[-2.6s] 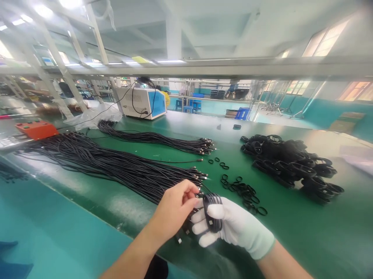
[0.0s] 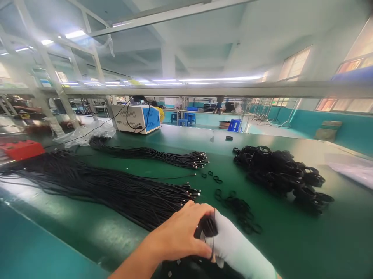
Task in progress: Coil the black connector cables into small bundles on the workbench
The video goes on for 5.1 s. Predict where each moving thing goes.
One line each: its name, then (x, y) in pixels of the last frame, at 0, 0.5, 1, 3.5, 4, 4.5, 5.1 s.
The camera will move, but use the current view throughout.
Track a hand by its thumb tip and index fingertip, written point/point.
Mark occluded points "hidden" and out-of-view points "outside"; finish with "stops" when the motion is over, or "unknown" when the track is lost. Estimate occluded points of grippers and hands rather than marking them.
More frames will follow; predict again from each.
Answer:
black connector cable: (209, 229) (224, 228) (224, 226) hidden hidden hidden (349, 216)
black connector cable: hidden hidden hidden (158, 253) (113, 218) (139, 209) (198, 233)
left hand: (212, 255)/(216, 217) (198, 232)/(203, 241) (214, 213)/(207, 208) (156, 242)/(161, 240) (109, 217)/(113, 221) (133, 205)/(144, 207) (199, 229)/(204, 241)
right hand: (201, 245)/(198, 208) (218, 254)/(209, 223) (226, 246)/(207, 213) unknown

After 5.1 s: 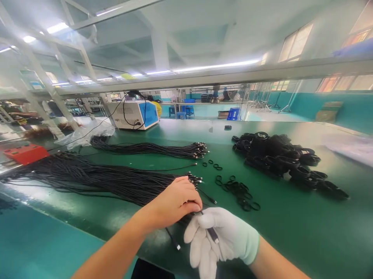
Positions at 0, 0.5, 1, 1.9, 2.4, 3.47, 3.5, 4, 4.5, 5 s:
black connector cable: (199, 212) (205, 183) (214, 206) (218, 199) (212, 213) (214, 207) (214, 207) (203, 240) (205, 215) (214, 203)
left hand: (200, 208)/(205, 218) (190, 190)/(195, 191) (204, 227)/(204, 230) (203, 224)/(199, 232) (200, 199)/(204, 205) (184, 207)/(187, 214) (183, 209)/(186, 216) (192, 230)/(194, 228) (188, 208)/(194, 217) (193, 226)/(196, 236)
right hand: (202, 220)/(188, 240) (241, 184)/(222, 181) (221, 181)/(210, 180) (216, 192)/(205, 189) (217, 218)/(195, 208) (215, 193)/(209, 192) (216, 190)/(208, 189) (199, 239)/(187, 240) (206, 200)/(196, 193) (211, 189)/(204, 183)

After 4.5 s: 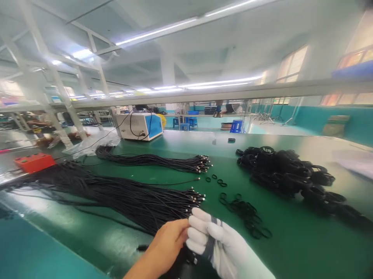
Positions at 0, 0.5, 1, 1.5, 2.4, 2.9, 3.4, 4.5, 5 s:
black connector cable: (210, 240) (220, 226) (205, 263) (210, 268) (212, 266) (214, 272) (208, 269) (207, 245) (212, 241)
left hand: (191, 230)/(198, 241) (197, 253)/(200, 266) (203, 244)/(196, 239) (201, 244)/(203, 241) (201, 257)/(211, 257) (207, 261)/(223, 257) (199, 244)/(217, 248) (199, 232)/(200, 226) (202, 244)/(204, 241)
right hand: (211, 223)/(201, 214) (217, 210)/(209, 201) (202, 258)/(189, 255) (209, 262)/(192, 265) outside outside unknown

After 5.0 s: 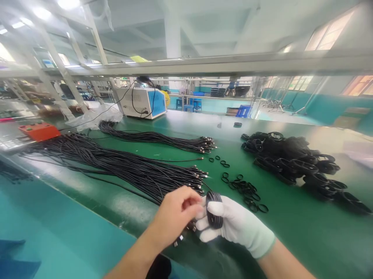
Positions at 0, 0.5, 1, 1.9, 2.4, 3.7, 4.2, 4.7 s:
black connector cable: (214, 210) (211, 218) (224, 201) (233, 194) (226, 194) (235, 206) (225, 205) (212, 194)
small black band: (224, 181) (224, 181) (224, 181) (207, 191) hidden hidden hidden hidden
left hand: (204, 212)/(206, 210) (198, 205)/(205, 208) (211, 175)/(212, 177) (218, 187)/(211, 195) unknown
right hand: (208, 207)/(199, 208) (203, 223)/(197, 221) (219, 201)/(209, 194) (229, 197)/(217, 188) (221, 206)/(214, 189) (242, 227)/(220, 196) (233, 201)/(208, 198) (212, 209)/(206, 192)

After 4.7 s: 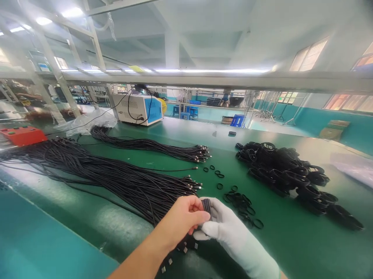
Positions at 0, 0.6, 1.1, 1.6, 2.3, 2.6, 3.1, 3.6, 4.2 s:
black connector cable: (205, 211) (202, 220) (206, 219) (211, 209) (258, 194) hidden hidden hidden hidden
black connector cable: hidden hidden hidden hidden hidden hidden (139, 217) (147, 227) (160, 206)
left hand: (209, 217)/(205, 218) (191, 212)/(206, 208) (196, 212)/(207, 197) (194, 197)/(200, 188) (194, 200)/(193, 191) unknown
right hand: (204, 229)/(198, 207) (201, 236)/(193, 210) (213, 212)/(194, 216) (205, 223)/(203, 203) (256, 203)/(256, 180) unknown

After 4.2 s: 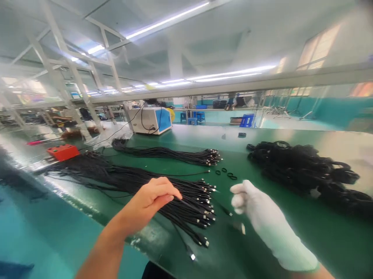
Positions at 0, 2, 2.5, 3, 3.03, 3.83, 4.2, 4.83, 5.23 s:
black connector cable: (182, 201) (234, 213) (233, 225) (241, 215) (233, 217) (228, 221) (225, 221) (219, 229) (224, 215)
left hand: (175, 196)/(185, 201) (197, 204)/(200, 208) (228, 227)/(217, 231) unknown
right hand: (236, 186)/(227, 197) (239, 191)/(234, 196) (232, 218)/(217, 216) (239, 208)/(230, 206) (238, 204)/(232, 204) (229, 209)/(223, 206) (214, 219)/(206, 211) (220, 219)/(207, 209) (221, 202)/(211, 194)

